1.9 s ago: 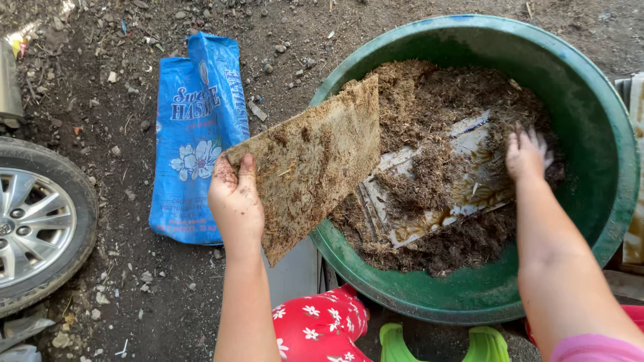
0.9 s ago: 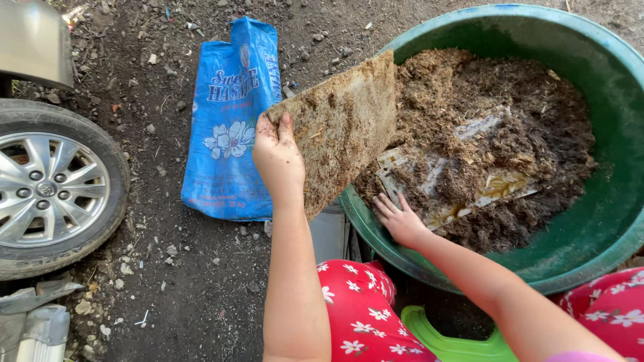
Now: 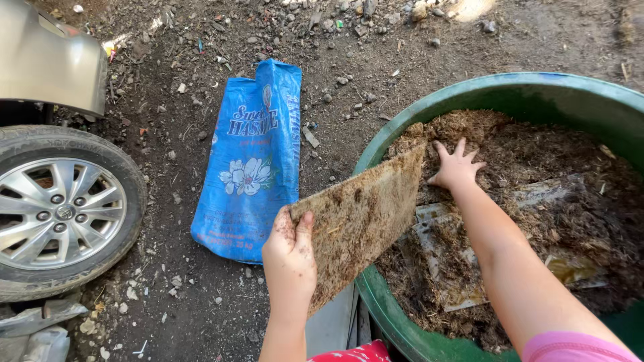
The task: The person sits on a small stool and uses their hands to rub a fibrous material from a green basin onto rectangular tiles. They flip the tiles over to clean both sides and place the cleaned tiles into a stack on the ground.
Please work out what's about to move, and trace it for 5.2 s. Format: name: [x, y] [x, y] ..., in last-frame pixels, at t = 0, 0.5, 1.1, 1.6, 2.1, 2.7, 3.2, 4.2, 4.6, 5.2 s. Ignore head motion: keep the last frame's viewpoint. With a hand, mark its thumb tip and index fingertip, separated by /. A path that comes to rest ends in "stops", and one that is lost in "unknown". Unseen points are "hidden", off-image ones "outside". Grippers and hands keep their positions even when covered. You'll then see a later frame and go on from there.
rectangular beige tile: [360, 221] [390, 229] [448, 225] [400, 218] [410, 216] [403, 218] [420, 222] [465, 197] [424, 198] [472, 191]
handful of brown fiber: [455, 141] [484, 140] [435, 171] [459, 207] [472, 224] [451, 182] [484, 190] [441, 172] [452, 159] [453, 204]
left hand: [307, 213]/[303, 209] [337, 197]/[332, 192] [380, 178]/[369, 166] [364, 178]/[355, 165] [375, 175]/[366, 160] [377, 179]/[365, 163] [377, 183]/[365, 169] [408, 149]/[406, 140] [383, 146]/[381, 141] [429, 158]/[416, 143]
right hand: [427, 183]/[436, 140] [469, 150]/[493, 129] [390, 194]/[406, 173] [443, 209]/[445, 202] [461, 220]/[467, 218] [439, 187]/[434, 182] [468, 191]/[475, 187] [432, 174]/[440, 164] [440, 153]/[447, 150] [446, 203]/[455, 201]

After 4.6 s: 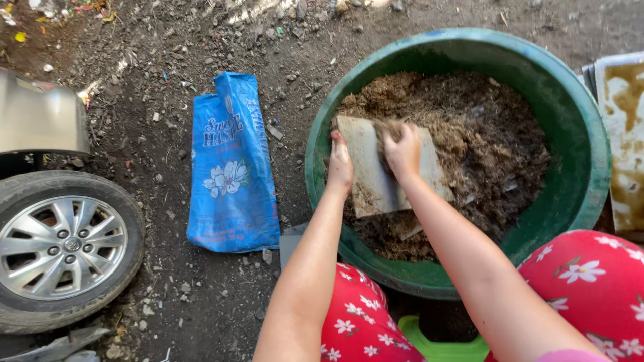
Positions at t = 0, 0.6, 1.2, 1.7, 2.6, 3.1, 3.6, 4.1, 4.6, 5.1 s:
rectangular beige tile: [380, 169] [416, 154] [390, 156] [383, 175] [390, 158] [392, 105] [399, 139] [385, 167] [365, 168] [391, 159]
handful of brown fiber: [394, 131] [404, 169] [408, 176] [445, 177] [413, 107] [403, 120] [421, 166] [439, 177] [406, 139] [439, 177]
left hand: [332, 132]/[336, 130] [374, 134]/[363, 124] [350, 147]/[344, 131] [349, 165]/[335, 143] [373, 142]/[367, 125] [376, 110]/[382, 97] [367, 110]/[368, 101] [352, 147]/[335, 131] [343, 151]/[329, 134] [358, 138]/[345, 125]
right hand: [383, 128]/[390, 124] [398, 169]/[407, 166] [397, 175]/[410, 171] [433, 177]/[440, 170] [409, 105]/[411, 100] [396, 123]/[396, 118] [412, 159]/[415, 156] [430, 172]/[435, 169] [396, 140]/[405, 135] [428, 170]/[443, 171]

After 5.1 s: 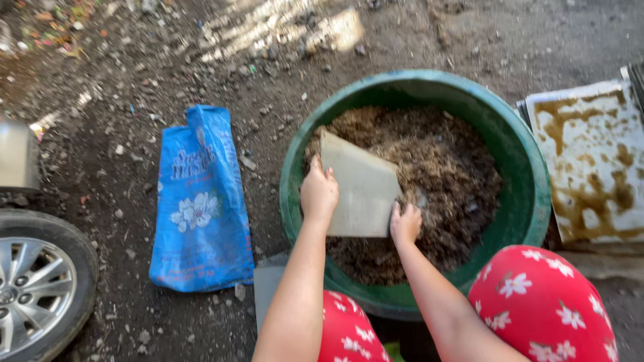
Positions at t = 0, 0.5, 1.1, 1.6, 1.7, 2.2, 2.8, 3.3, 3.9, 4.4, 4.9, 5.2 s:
rectangular beige tile: [359, 189] [370, 172] [383, 169] [361, 170] [359, 170] [384, 152] [442, 127] outside outside outside outside outside
handful of brown fiber: [404, 204] [401, 205] [394, 204] [374, 204] [389, 214] hidden hidden hidden hidden hidden hidden hidden
left hand: [328, 170]/[315, 158] [352, 146]/[344, 132] [374, 139]/[361, 112] [348, 141]/[339, 121] [344, 142]/[337, 126] [369, 126]/[372, 105] [412, 110]/[419, 86] outside outside outside [537, 192]/[544, 159] [591, 163]/[636, 112]
right hand: [394, 198]/[408, 199] [388, 199]/[404, 201] [386, 195]/[393, 192] [363, 208]/[373, 199] [369, 220]/[380, 207] [378, 154]/[418, 107] [493, 124]/[502, 91] outside outside outside outside outside

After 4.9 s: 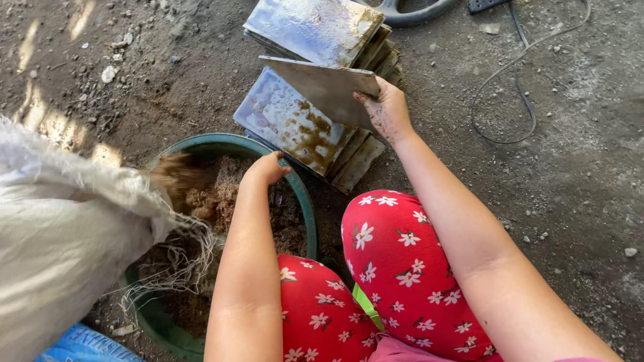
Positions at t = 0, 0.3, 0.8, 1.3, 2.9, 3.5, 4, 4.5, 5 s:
rectangular beige tile: [327, 90] [320, 90] [315, 89] [313, 90] [346, 95] [251, 167] [159, 237] [176, 304] [167, 318]
left hand: [298, 168]/[287, 146] [295, 135]/[280, 97] [301, 119]/[287, 73] [298, 121]/[281, 74] [266, 286]/[246, 274] [246, 297]/[222, 281] [129, 313]/[41, 304] [167, 321]/[158, 318] [140, 327]/[137, 325]
right hand: [354, 94]/[354, 78] [347, 97]/[347, 81] [343, 99]/[343, 83] [339, 100]/[342, 83] [363, 91]/[363, 79] unknown

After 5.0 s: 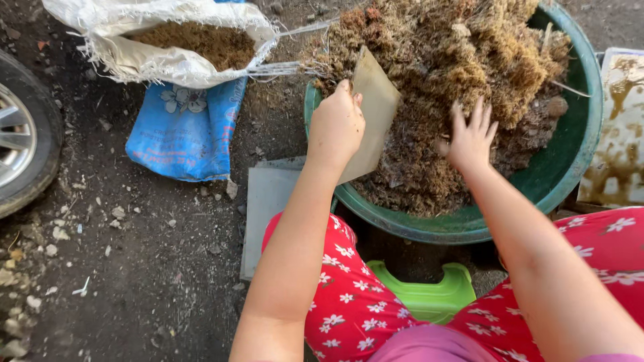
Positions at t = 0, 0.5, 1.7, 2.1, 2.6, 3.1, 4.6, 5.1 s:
rectangular beige tile: [370, 116] [359, 134] [363, 148] [374, 151] [383, 139] [384, 130] [395, 114] [416, 137]
handful of brown fiber: hidden [448, 109] [399, 126] [374, 108] [411, 138] [419, 147] [459, 105] [444, 166]
left hand: [358, 97]/[350, 90] [344, 104]/[332, 99] [345, 114]/[328, 109] [346, 115]/[332, 111] [363, 106]/[349, 103] [358, 84]/[347, 89] [355, 70]/[353, 52] [379, 103]/[397, 95]
right hand: [433, 147]/[457, 98] [417, 133]/[434, 106] [388, 126]/[396, 127] [368, 103]/[382, 101] [404, 121]/[416, 127] [414, 129]/[429, 132] [452, 97]/[461, 99] [415, 183]/[441, 151]

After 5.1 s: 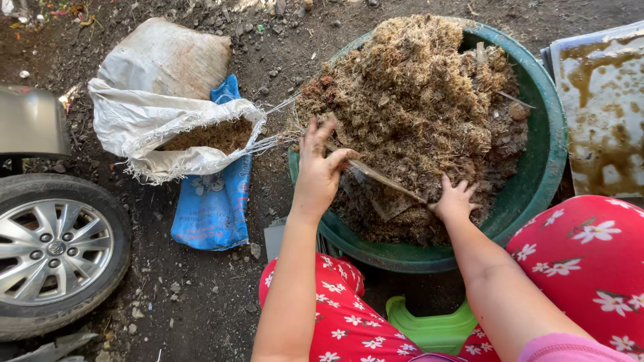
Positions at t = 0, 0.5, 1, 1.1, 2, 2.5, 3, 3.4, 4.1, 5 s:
rectangular beige tile: [382, 181] [372, 201] [367, 182] [370, 185] [369, 190] [372, 175] [377, 176] [365, 171] [359, 174] [359, 180]
handful of brown fiber: [451, 186] [446, 178] [361, 151] [352, 148] [362, 141] [354, 157] [356, 142] [386, 175] [402, 176] [415, 177]
left hand: [343, 161]/[354, 152] [338, 164]/[309, 146] [318, 149]/[325, 146] [313, 156]/[321, 153] [321, 151]/[326, 151] [320, 136]/[334, 139] [321, 136]/[331, 146] [320, 133]/[323, 140] [318, 138]/[319, 140] [331, 153]/[324, 149]
right hand: [427, 209]/[444, 172] [426, 190]/[451, 162] [348, 162]/[379, 128] [342, 168]/[354, 144] [353, 151]/[363, 137] [349, 170]/[348, 150] [351, 157]/[355, 141] [372, 177]/[377, 170] [388, 171]/[396, 168] [403, 170]/[417, 167]

